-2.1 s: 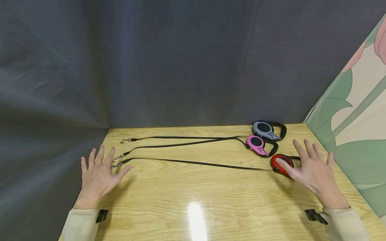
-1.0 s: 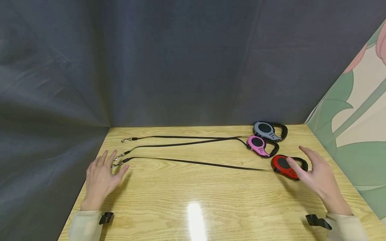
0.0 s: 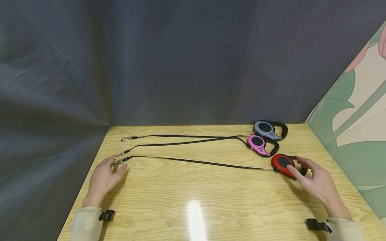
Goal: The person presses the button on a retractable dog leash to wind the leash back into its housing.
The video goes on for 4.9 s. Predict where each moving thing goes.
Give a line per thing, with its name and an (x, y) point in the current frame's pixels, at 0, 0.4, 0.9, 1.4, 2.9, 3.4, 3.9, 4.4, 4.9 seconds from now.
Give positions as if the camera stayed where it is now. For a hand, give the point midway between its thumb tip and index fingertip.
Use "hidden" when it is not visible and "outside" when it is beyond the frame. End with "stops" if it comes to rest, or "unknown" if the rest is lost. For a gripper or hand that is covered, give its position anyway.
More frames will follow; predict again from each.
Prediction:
red retractable dog leash: (285, 165) (285, 165) (287, 165) (287, 165) (288, 162) (288, 165) (289, 165) (292, 164) (295, 161)
left hand: (126, 160) (129, 161) (128, 162) (125, 164) (120, 174) (117, 173) (115, 169) (109, 167) (106, 163)
right hand: (297, 162) (297, 169) (297, 177) (298, 178) (301, 165) (300, 161) (299, 162) (303, 160) (308, 159)

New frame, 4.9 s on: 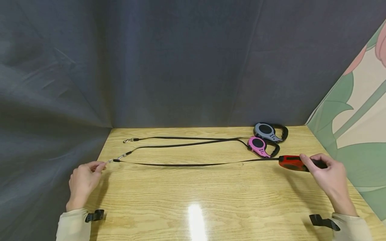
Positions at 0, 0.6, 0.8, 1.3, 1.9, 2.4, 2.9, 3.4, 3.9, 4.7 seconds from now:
red retractable dog leash: (296, 163) (299, 158) (300, 159) (300, 160) (294, 163) (288, 163) (283, 164) (276, 165) (270, 165) (261, 166)
left hand: (109, 165) (104, 161) (103, 161) (103, 160) (106, 161) (110, 161) (111, 163) (117, 163) (123, 162) (128, 164)
right hand: (308, 160) (312, 159) (314, 160) (316, 159) (309, 159) (303, 160) (298, 160) (289, 161) (282, 162) (271, 163)

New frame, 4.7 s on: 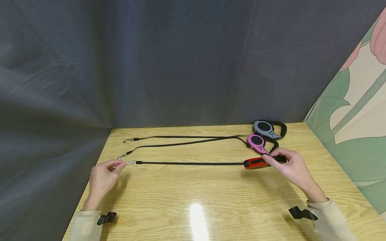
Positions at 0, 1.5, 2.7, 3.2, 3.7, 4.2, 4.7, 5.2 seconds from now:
red retractable dog leash: (259, 163) (248, 164) (236, 167) (231, 168) (227, 171) (223, 171) (218, 172) (213, 172)
left hand: (129, 163) (139, 166) (150, 169) (153, 171) (158, 173) (161, 174) (166, 174) (171, 175)
right hand: (270, 160) (258, 162) (246, 166) (241, 167) (237, 171) (232, 172) (227, 173) (222, 173)

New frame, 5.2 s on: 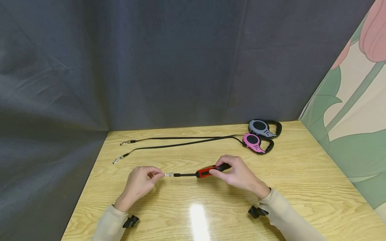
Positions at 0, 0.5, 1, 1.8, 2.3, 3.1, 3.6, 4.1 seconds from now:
red retractable dog leash: (209, 171) (203, 173) (200, 174) (200, 177) (196, 176) (192, 173) stops
left hand: (168, 176) (171, 177) (174, 179) (184, 185) (195, 178) (188, 171) (192, 176) (191, 179)
right hand: (217, 172) (211, 174) (208, 175) (208, 169) (207, 166) (205, 169) (205, 171) (206, 173)

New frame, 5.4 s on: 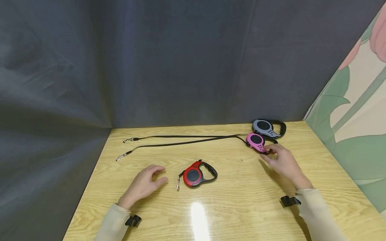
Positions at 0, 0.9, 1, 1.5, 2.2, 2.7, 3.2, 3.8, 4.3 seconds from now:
pink retractable dog leash: (258, 143) (259, 143) (260, 144) (260, 144) (261, 145) (261, 147) (262, 147) (264, 151) (269, 149)
left hand: (171, 173) (158, 168) (156, 167) (142, 162) (123, 157) (124, 160) (124, 164) (126, 159) (123, 158)
right hand: (266, 153) (270, 154) (270, 154) (272, 153) (273, 149) (273, 148) (274, 146) (275, 147) (281, 146)

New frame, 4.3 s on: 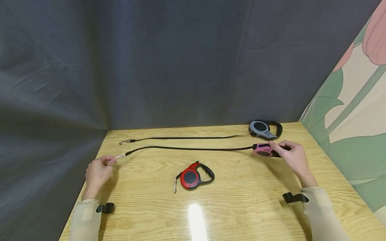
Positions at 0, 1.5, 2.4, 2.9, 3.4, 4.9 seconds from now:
pink retractable dog leash: (265, 150) (269, 152) (261, 153) (253, 156) (248, 158) (230, 159)
left hand: (119, 160) (109, 159) (116, 161) (123, 161) (127, 161) (145, 161)
right hand: (278, 147) (281, 147) (273, 151) (265, 155) (261, 156) (242, 160)

